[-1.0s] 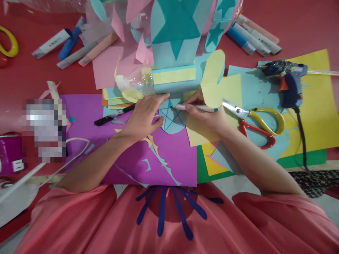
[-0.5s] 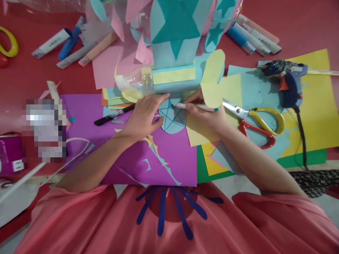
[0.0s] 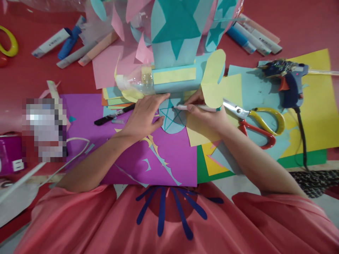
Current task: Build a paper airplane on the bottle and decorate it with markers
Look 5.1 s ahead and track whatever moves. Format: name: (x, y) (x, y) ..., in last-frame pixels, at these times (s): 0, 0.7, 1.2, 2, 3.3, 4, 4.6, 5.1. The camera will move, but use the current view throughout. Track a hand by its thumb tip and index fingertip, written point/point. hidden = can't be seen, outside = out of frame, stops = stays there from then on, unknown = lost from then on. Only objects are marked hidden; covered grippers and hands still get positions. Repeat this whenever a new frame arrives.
white marker with teal end: (197, 108) (197, 112) (191, 113) (192, 116) (192, 118) (193, 114) stops
right hand: (182, 106)/(187, 111) (184, 110)/(187, 111) (179, 113)/(182, 114) (180, 115)/(181, 118) (179, 120)/(181, 122) (181, 113)/(185, 117) stops

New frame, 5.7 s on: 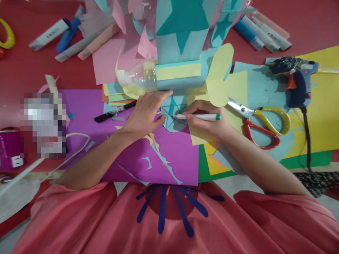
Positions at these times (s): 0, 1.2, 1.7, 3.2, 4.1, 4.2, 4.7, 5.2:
white marker with teal end: (197, 117) (201, 112) (199, 116) (204, 114) (202, 115) (202, 115) (206, 109) (203, 113)
right hand: (183, 116)/(187, 120) (184, 111)/(185, 114) (181, 118)/(185, 122) (185, 112)/(188, 117) (183, 115)/(187, 120) (183, 116)/(187, 121) (187, 105)/(191, 110) (185, 111)/(189, 117)

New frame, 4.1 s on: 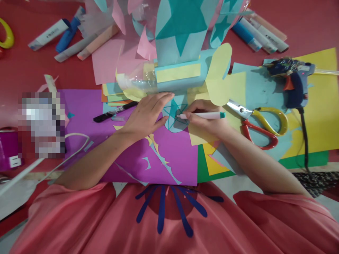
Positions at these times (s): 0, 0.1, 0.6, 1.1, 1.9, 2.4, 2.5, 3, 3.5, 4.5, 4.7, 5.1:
white marker with teal end: (201, 116) (201, 116) (204, 109) (202, 113) (204, 112) (208, 106) (205, 110) (204, 112) (205, 114) (204, 116) (207, 112) (206, 114)
right hand: (182, 115)/(186, 120) (182, 116)/(186, 121) (186, 105)/(190, 110) (184, 112)/(189, 118) (185, 109)/(190, 116) (192, 99)/(193, 112) (187, 106)/(190, 111) (187, 112)/(189, 115) (187, 114)/(188, 118) (183, 116)/(185, 119) (186, 112)/(190, 116) (184, 114)/(189, 118)

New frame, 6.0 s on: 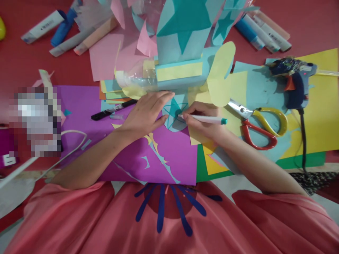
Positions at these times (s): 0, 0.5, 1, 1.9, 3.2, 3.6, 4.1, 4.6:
white marker with teal end: (202, 119) (195, 120) (193, 122) (195, 122) (196, 122) (195, 124) (194, 129) (197, 121)
right hand: (180, 117)/(186, 122) (176, 119)/(177, 120) (175, 122)/(176, 124) (177, 119)/(178, 122) (176, 121)/(180, 122) (174, 124)/(180, 125) (178, 131)/(181, 131) (178, 120)/(180, 122)

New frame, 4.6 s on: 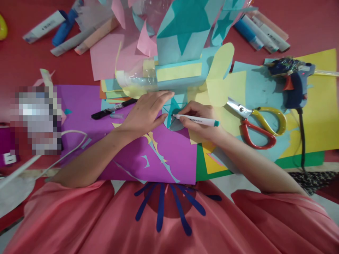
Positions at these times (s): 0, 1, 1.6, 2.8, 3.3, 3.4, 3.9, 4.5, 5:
white marker with teal end: (196, 120) (199, 119) (196, 122) (197, 122) (198, 121) (200, 120) (200, 120) (205, 117) (204, 114)
right hand: (177, 119)/(180, 121) (179, 118)/(179, 118) (177, 122)/(179, 123) (176, 123)/(181, 126) (177, 122)/(182, 124) (178, 120)/(183, 123) (180, 119)/(184, 122) (179, 118)/(185, 119) (178, 114)/(189, 118)

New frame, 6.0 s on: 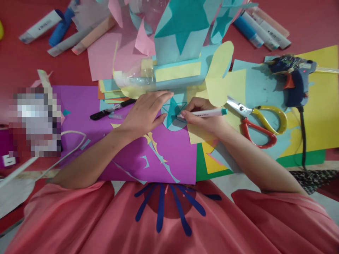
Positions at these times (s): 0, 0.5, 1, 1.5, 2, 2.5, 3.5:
white marker with teal end: (202, 114) (203, 113) (204, 112) (210, 108) (205, 111) (206, 110) (209, 109)
right hand: (178, 113)/(188, 117) (177, 113)/(190, 117) (179, 112)/(191, 116) (185, 104)/(193, 113) (179, 109)/(190, 115) (180, 113)/(194, 117) (183, 114)/(195, 117)

